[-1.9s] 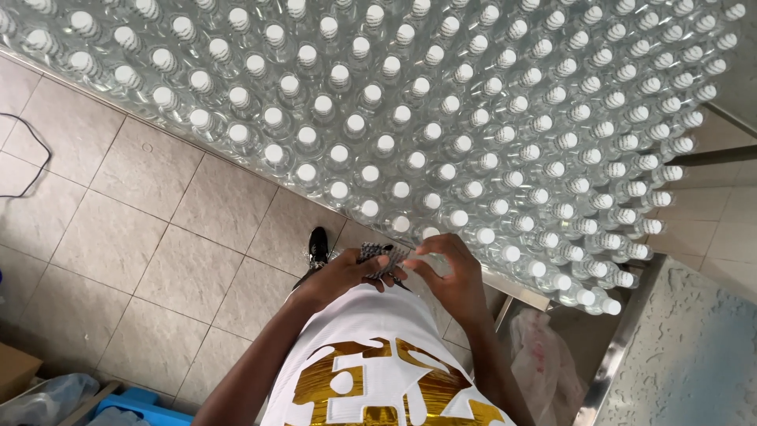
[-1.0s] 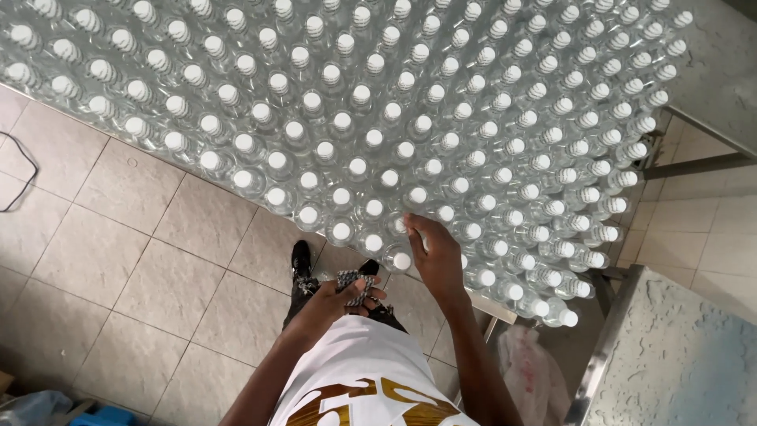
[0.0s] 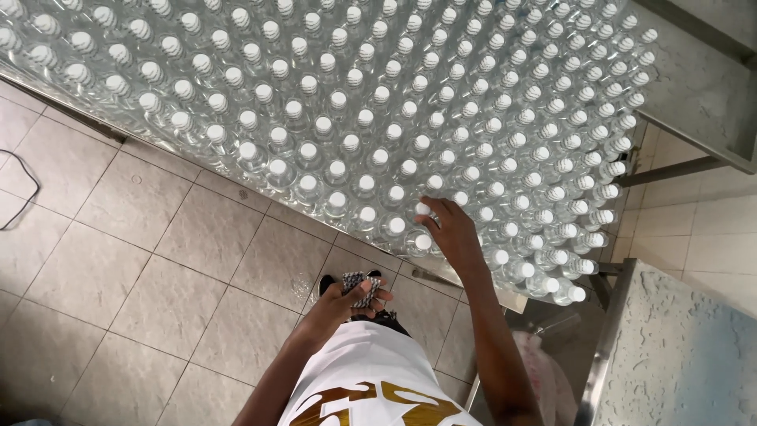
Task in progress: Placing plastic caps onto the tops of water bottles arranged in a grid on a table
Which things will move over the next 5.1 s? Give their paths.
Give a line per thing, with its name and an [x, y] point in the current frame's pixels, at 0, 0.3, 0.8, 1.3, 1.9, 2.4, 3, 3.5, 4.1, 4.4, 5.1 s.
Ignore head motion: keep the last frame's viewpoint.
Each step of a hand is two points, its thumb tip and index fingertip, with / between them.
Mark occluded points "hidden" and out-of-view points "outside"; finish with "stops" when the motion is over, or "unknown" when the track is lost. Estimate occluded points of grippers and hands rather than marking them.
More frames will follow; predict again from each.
stack of printed plastic cap seals: [362, 288] [349, 298] [347, 300] [384, 294] [394, 287] [408, 289] [404, 293] [366, 283] [362, 285] [359, 289] [387, 302]
clear plastic cap seal: hidden hidden hidden hidden hidden hidden [413, 282] [397, 228] [398, 226] [398, 226] [422, 243]
left hand: [369, 283]/[386, 284] [356, 294]/[375, 296] [353, 299]/[372, 293] [392, 294]/[406, 287] [404, 285]/[415, 277] [418, 289]/[431, 286] [418, 287]/[426, 301] [373, 275]/[389, 275] [369, 278]/[384, 278] [367, 281]/[381, 281] [403, 303]/[407, 319]
right hand: [418, 219]/[420, 199] [418, 220]/[420, 197] [432, 219]/[415, 200] [432, 213]/[416, 204] [430, 222]/[410, 208] [419, 284]/[412, 270] [417, 288]/[412, 267] [406, 225]/[401, 216] [395, 234]/[401, 230] [394, 233]/[416, 203] [403, 306]/[407, 280]

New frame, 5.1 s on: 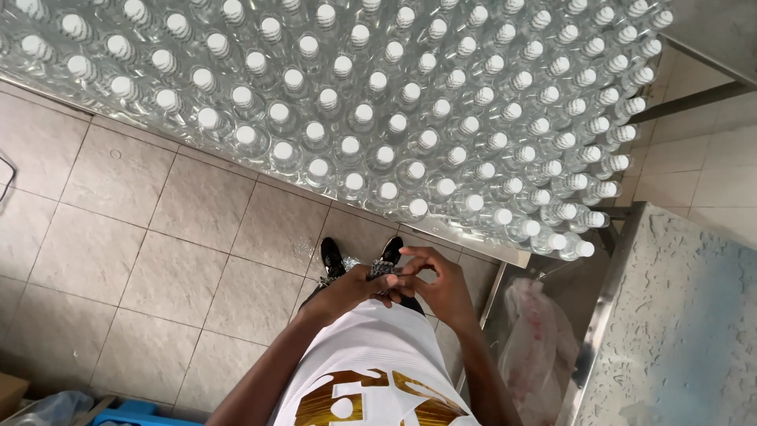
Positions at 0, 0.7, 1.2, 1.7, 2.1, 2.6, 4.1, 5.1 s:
stack of printed plastic cap seals: [382, 276] [374, 251] [380, 252] [382, 253] [390, 251] [427, 263] [397, 255] [381, 257]
clear plastic cap seal: hidden hidden hidden hidden hidden hidden [457, 219] [447, 238]
left hand: [399, 275]/[405, 291] [384, 243]/[396, 254] [391, 242]/[403, 253] [390, 251]/[403, 248] [396, 248]/[410, 240] [441, 265]/[445, 274] [403, 249]/[419, 249] [390, 249]/[400, 260]
right hand: [400, 277]/[403, 249] [436, 205]/[427, 189] [416, 219]/[425, 203] [417, 219]/[422, 186] [416, 218]/[414, 191] [438, 269]/[433, 247] [468, 226]/[465, 218] [450, 239]/[458, 231]

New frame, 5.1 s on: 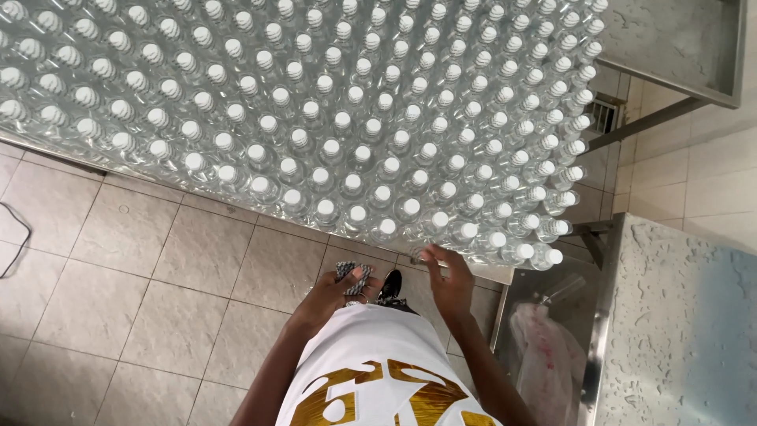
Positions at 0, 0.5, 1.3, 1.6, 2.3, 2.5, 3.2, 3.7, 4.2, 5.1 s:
stack of printed plastic cap seals: [354, 277] [350, 276] [350, 271] [343, 271] [349, 269] [346, 268] [331, 279] [353, 279] [381, 282] [382, 267]
clear plastic cap seal: [418, 256] [435, 211] [413, 204] [412, 206] [411, 208] [410, 208] [410, 208] hidden hidden hidden
clear plastic cap seal: hidden hidden hidden hidden hidden hidden hidden hidden [391, 274] [444, 220]
left hand: [360, 268]/[373, 279] [357, 267]/[374, 272] [357, 260]/[372, 269] [350, 257]/[364, 271] [352, 258]/[368, 266] [351, 260]/[367, 264] [339, 270]/[353, 280] [355, 269]/[377, 277] [389, 274]/[403, 290] [387, 259]/[402, 263]
right hand: [421, 256]/[427, 248] [444, 213]/[449, 199] [421, 202]/[417, 199] [417, 198]/[416, 200] [406, 211]/[404, 200] [408, 217]/[403, 204] [408, 218]/[398, 200] [384, 267]/[388, 244] [396, 278]/[397, 260] [438, 221]/[445, 212]

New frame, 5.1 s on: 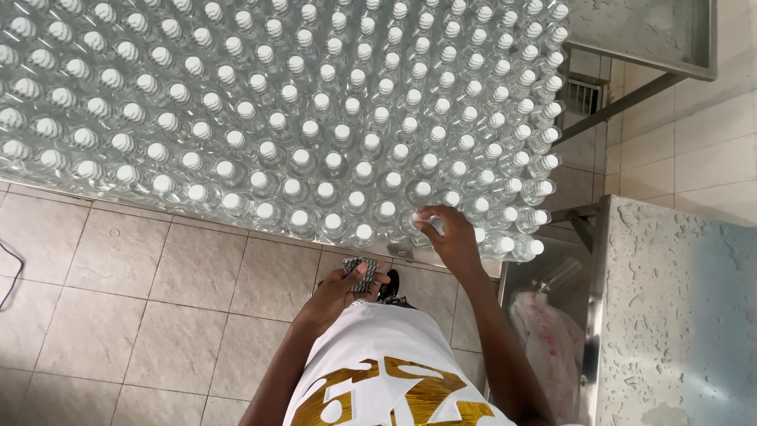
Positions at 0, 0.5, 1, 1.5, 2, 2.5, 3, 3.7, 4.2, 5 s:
stack of printed plastic cap seals: [361, 273] [361, 276] [371, 274] [403, 277] [401, 247] [405, 240] [401, 239] [397, 240] [390, 244] [428, 275]
clear plastic cap seal: hidden hidden hidden [413, 269] [446, 223] stops
left hand: [364, 264]/[382, 267] [364, 268]/[382, 272] [374, 265]/[391, 276] [415, 271]/[425, 287] [412, 250]/[416, 233] [417, 237]/[408, 210] [412, 236]/[406, 211] [405, 239]/[402, 216] [399, 244]/[398, 223] [437, 266]/[447, 282]
right hand: [414, 222]/[421, 212] [415, 230]/[416, 205] [417, 230]/[419, 206] [418, 280]/[416, 261] [455, 216]/[453, 204] [447, 229]/[444, 216] [448, 231]/[444, 210] [443, 238]/[442, 212] [442, 238]/[442, 216] [468, 253]/[470, 243]

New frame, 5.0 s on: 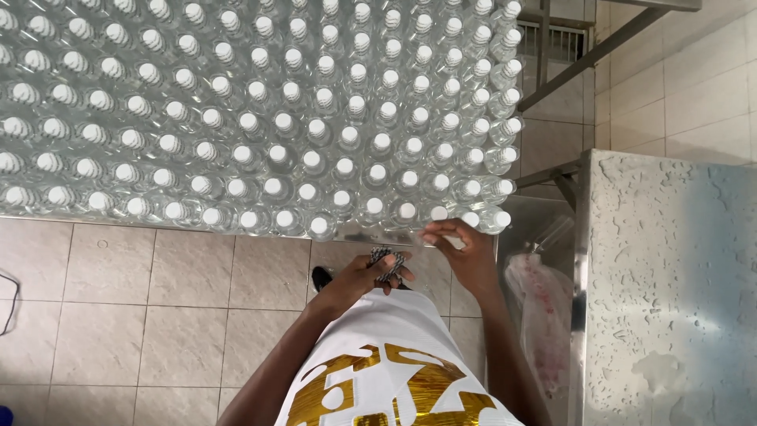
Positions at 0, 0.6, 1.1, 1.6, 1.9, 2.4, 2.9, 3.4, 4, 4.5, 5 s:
stack of printed plastic cap seals: [387, 265] [390, 258] [416, 258] [445, 273] [442, 276] [409, 275] [402, 273] [396, 276] [421, 277] [472, 282] [478, 286]
clear plastic cap seal: [418, 235] [441, 213] [446, 214] [444, 213] [444, 213] hidden hidden hidden hidden hidden hidden
clear plastic cap seal: hidden hidden hidden [448, 270] [456, 252] [472, 220] stops
clear plastic cap seal: hidden hidden hidden hidden hidden hidden hidden hidden hidden [484, 270] [521, 234]
left hand: [393, 255]/[409, 269] [394, 246]/[410, 253] [422, 246]/[436, 251] [462, 269]/[468, 291] [450, 269]/[459, 289] [414, 267]/[428, 267] [407, 265]/[422, 266] [401, 268]/[416, 270] [426, 268]/[442, 270] [486, 277]/[494, 287] [484, 277]/[496, 281]
right hand: [426, 237]/[428, 226] [441, 224]/[443, 212] [444, 224]/[451, 200] [456, 280]/[456, 258] [471, 261]/[471, 249] [485, 212]/[477, 201] [479, 222]/[476, 211] [473, 230]/[481, 205] [480, 234]/[484, 211] [485, 280]/[483, 258] [533, 238]/[529, 231]

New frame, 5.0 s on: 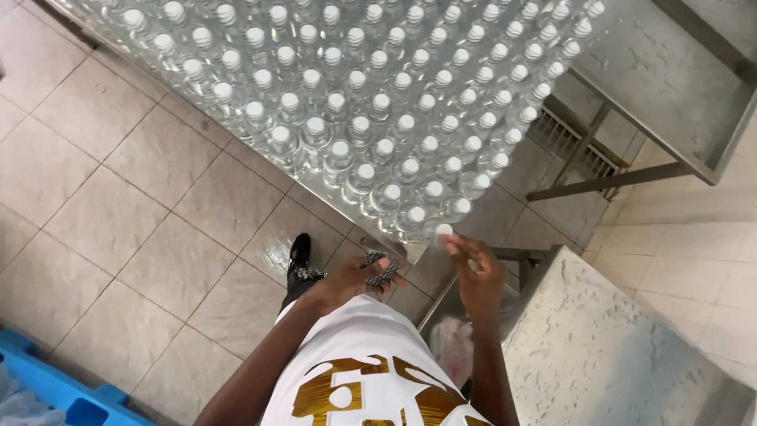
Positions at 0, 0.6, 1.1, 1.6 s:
stack of printed plastic cap seals: [380, 269] [387, 270] [413, 241] [422, 249]
left hand: [388, 260]/[400, 277] [391, 261]/[407, 267] [422, 244]/[434, 231] [431, 253]/[432, 231]
right hand: [450, 247]/[451, 238] [463, 233]/[464, 218] [444, 236]/[458, 222] [438, 241]/[453, 219]

